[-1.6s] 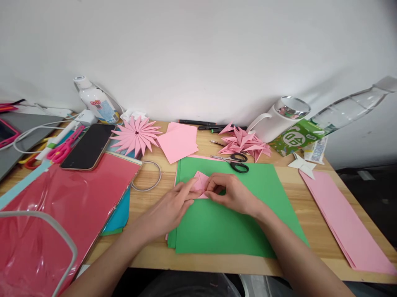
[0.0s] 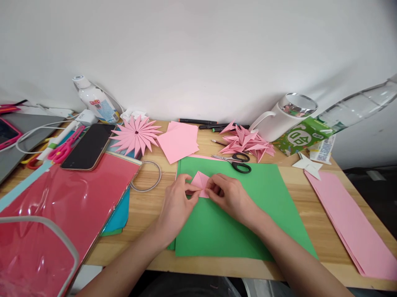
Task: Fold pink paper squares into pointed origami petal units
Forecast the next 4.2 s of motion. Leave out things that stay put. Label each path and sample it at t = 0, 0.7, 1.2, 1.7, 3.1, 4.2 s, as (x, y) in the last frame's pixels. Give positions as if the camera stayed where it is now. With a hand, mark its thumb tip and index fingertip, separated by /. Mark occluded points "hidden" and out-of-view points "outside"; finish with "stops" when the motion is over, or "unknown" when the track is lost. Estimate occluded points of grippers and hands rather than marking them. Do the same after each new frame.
left hand: (199, 191)/(196, 182) (195, 196)/(199, 184) (203, 223)/(203, 204) (201, 223)/(201, 206) (201, 218)/(201, 203) (224, 233)/(210, 196)
right hand: (209, 190)/(210, 194) (209, 189)/(203, 188) (208, 189)/(203, 191) (209, 189)/(201, 191) (209, 189)/(203, 189) (216, 195)/(216, 196)

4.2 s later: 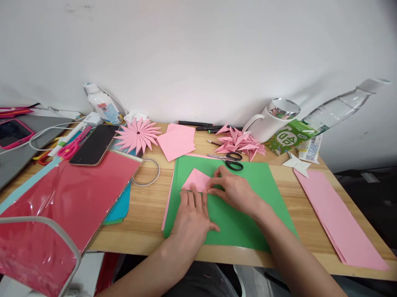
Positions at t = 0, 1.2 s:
small folded pink paper square: (197, 181) (203, 195)
left hand: (217, 225)/(205, 192) (197, 223)/(199, 203)
right hand: (210, 190)/(211, 191) (207, 186)/(202, 189)

